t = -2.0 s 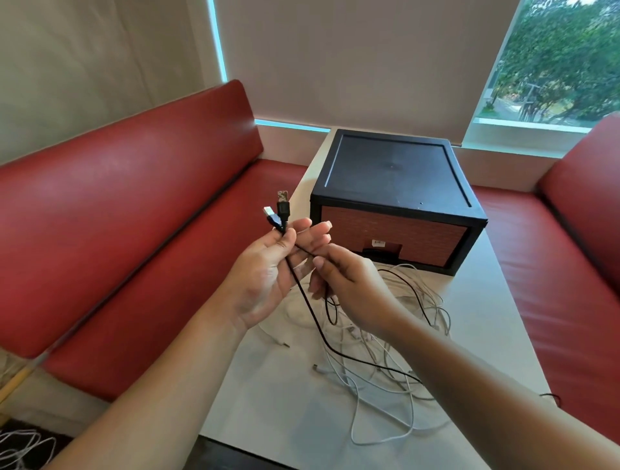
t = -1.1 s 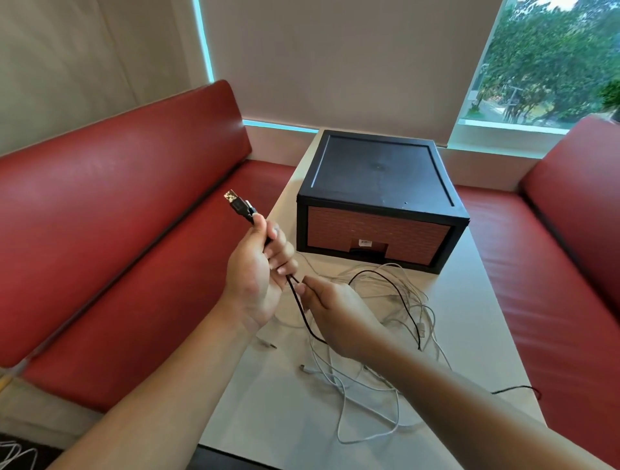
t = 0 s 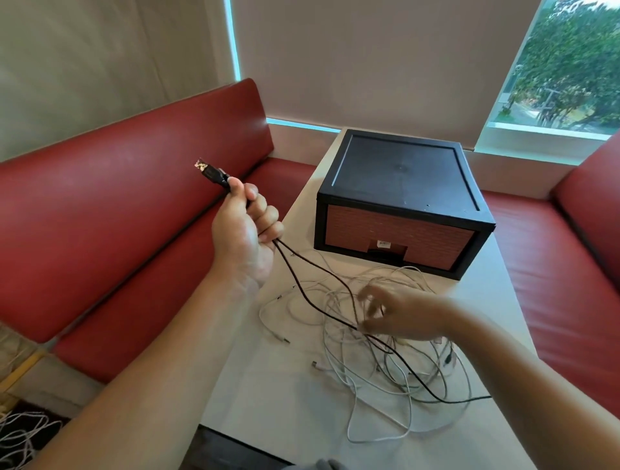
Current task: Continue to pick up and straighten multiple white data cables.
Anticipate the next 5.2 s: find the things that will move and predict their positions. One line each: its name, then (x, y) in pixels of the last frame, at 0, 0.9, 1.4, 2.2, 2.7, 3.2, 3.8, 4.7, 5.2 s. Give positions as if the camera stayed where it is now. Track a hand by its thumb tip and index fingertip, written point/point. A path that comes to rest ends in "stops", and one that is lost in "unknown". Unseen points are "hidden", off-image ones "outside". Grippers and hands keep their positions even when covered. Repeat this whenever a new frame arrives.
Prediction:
pair of black USB cables: (356, 328) (338, 276) (351, 304) (318, 307) (332, 322) (368, 326) (378, 334) (353, 289) (364, 278)
left hand: (235, 177)/(253, 198) (198, 180)/(219, 200) (180, 190)/(203, 204) (212, 182)/(230, 200) (231, 180)/(248, 199) (232, 183)/(258, 201) (195, 180)/(224, 197) (227, 170)/(253, 189) (256, 181)/(276, 202)
right hand: (358, 324)/(355, 305) (353, 282)/(369, 303) (376, 313)/(391, 325) (298, 311)/(324, 324) (318, 294)/(315, 307) (384, 276)/(384, 291) (454, 315)/(458, 325) (332, 291)/(349, 304) (360, 278)/(381, 306)

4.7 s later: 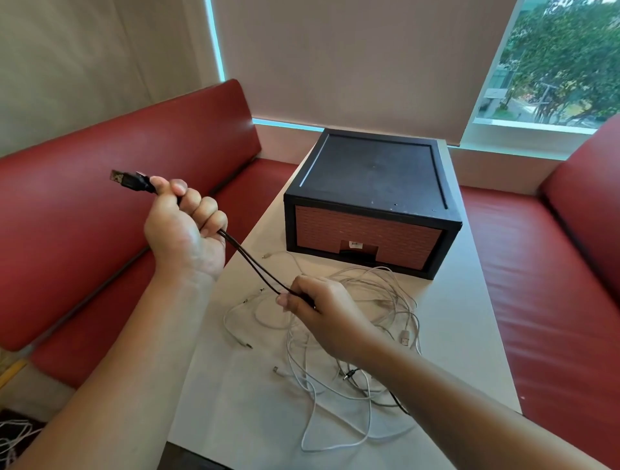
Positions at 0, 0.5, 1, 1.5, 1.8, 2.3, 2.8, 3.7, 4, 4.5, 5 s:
pair of black USB cables: (295, 294) (308, 282) (325, 288) (324, 286) (315, 278) (316, 247) (306, 224) (295, 274) (299, 275) (291, 238) (302, 227)
left hand: (159, 174)/(182, 192) (194, 184)/(210, 206) (132, 168)/(152, 187) (117, 175)/(137, 192) (109, 166)/(130, 184) (135, 122)/(157, 142) (111, 80)/(134, 101) (92, 73)/(116, 99) (94, 71)/(118, 95) (72, 81)/(97, 107) (87, 88)/(111, 113)
right hand: (276, 296)/(294, 309) (309, 282)/(329, 310) (352, 299)/(361, 317) (396, 311)/(404, 332) (414, 320)/(425, 337) (425, 298)/(441, 316) (439, 297)/(455, 318) (447, 345)/(442, 313) (324, 317)/(329, 284) (362, 281)/(363, 300) (431, 290)/(434, 310)

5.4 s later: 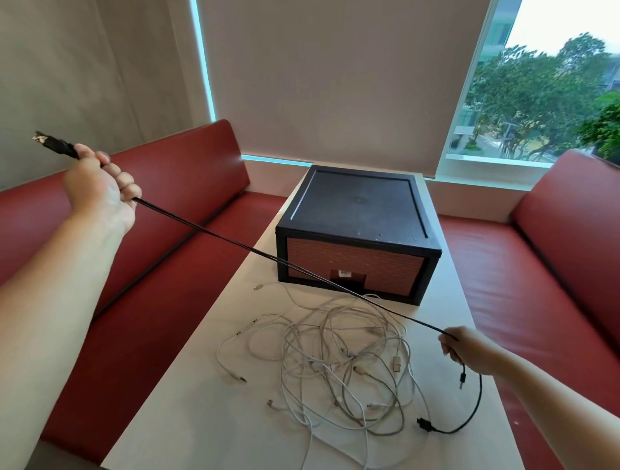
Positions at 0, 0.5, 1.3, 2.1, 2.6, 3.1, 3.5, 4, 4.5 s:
pair of black USB cables: (291, 266) (291, 272) (291, 306) (285, 282) (303, 262) (304, 279) (308, 311) (305, 262) (303, 311)
left hand: (76, 144)/(102, 162) (62, 143)/(82, 156) (92, 155)/(114, 173) (112, 165)/(131, 183) (117, 154)/(139, 170) (124, 153)/(141, 171) (135, 153)/(151, 173) (110, 146)/(130, 167) (102, 157)/(122, 176)
right hand: (445, 340)/(451, 357) (451, 343)/(463, 365) (343, 362)/(339, 298) (325, 299)/(323, 296) (446, 306)/(424, 303) (479, 361)/(482, 348) (459, 346)/(465, 346) (479, 325)/(471, 328) (471, 319)/(461, 319)

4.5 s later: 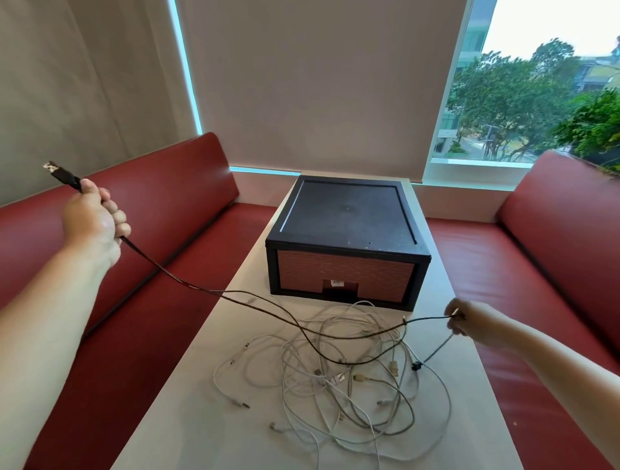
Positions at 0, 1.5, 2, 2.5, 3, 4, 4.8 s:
pair of black USB cables: (295, 326) (284, 322) (278, 306) (283, 292) (287, 271) (289, 277) (289, 332)
left hand: (82, 179)/(104, 198) (65, 172)/(89, 192) (63, 175)/(88, 194) (92, 186)/(112, 203) (98, 165)/(118, 185) (79, 157)/(101, 177) (130, 142)/(146, 165)
right hand: (464, 323)/(453, 324) (451, 347)/(445, 357) (452, 373)/(456, 367) (450, 354)/(466, 358) (457, 328)/(472, 338) (499, 353)/(488, 353) (390, 306)/(392, 281)

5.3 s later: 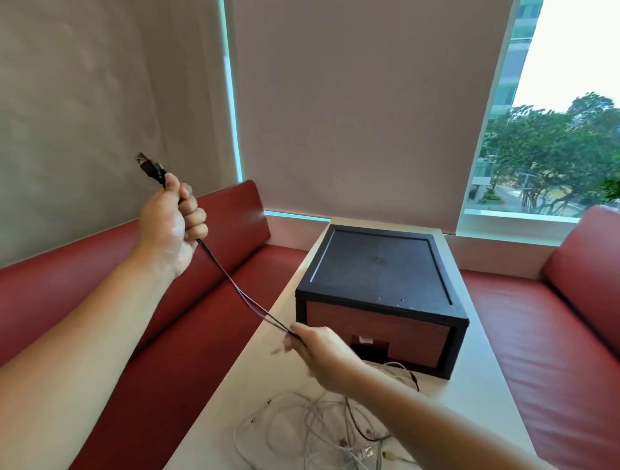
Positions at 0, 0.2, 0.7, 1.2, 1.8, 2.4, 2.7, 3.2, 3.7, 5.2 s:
pair of black USB cables: (289, 331) (319, 312) (339, 357) outside outside outside outside outside outside outside
off-white USB data cable: (380, 455) (380, 455) (380, 455) (380, 455) (352, 435) (342, 406) (339, 378) (337, 357) (352, 334) (343, 349)
left hand: (168, 171)/(182, 196) (151, 186)/(162, 208) (218, 255)/(212, 275) (248, 306)/(234, 339) (255, 353)/(252, 376) (269, 378)/(271, 398) (304, 395)/(313, 392) (331, 405)/(337, 402) (326, 397)/(333, 397) (302, 393)/(306, 394)
right hand: (290, 334)/(287, 345) (345, 328)/(357, 339) (449, 381)/(496, 416) (412, 435)/(430, 440) (357, 433)/(349, 405) (344, 397)/(336, 390) (345, 367)/(336, 358) (347, 346)/(344, 338) (367, 421)/(345, 418) (427, 390)/(425, 389)

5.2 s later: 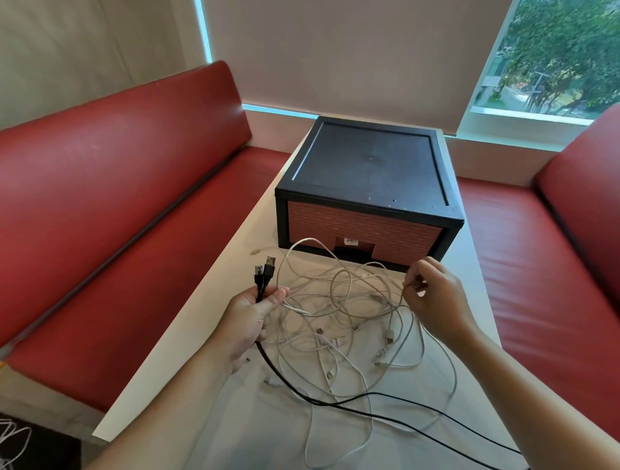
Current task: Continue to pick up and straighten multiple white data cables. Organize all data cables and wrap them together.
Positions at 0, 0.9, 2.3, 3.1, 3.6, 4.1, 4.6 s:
pair of black USB cables: (337, 404) (334, 405) (361, 382) (366, 405) (370, 396) (366, 388) (364, 408)
off-white USB data cable: (325, 246) (320, 245) (356, 209) (384, 180) (368, 221) (361, 227) (332, 239)
left hand: (282, 292)/(286, 293) (280, 289)/(285, 290) (308, 251)/(320, 263) (329, 290)/(336, 291) (316, 262)/(329, 275) (305, 250)/(316, 272) (312, 284)/(321, 287)
right hand: (411, 288)/(409, 288) (331, 311)/(322, 315) (325, 289)/(324, 279) (364, 196)/(352, 199) (310, 320)/(314, 308) (309, 315)/(315, 301) (337, 275)/(335, 266)

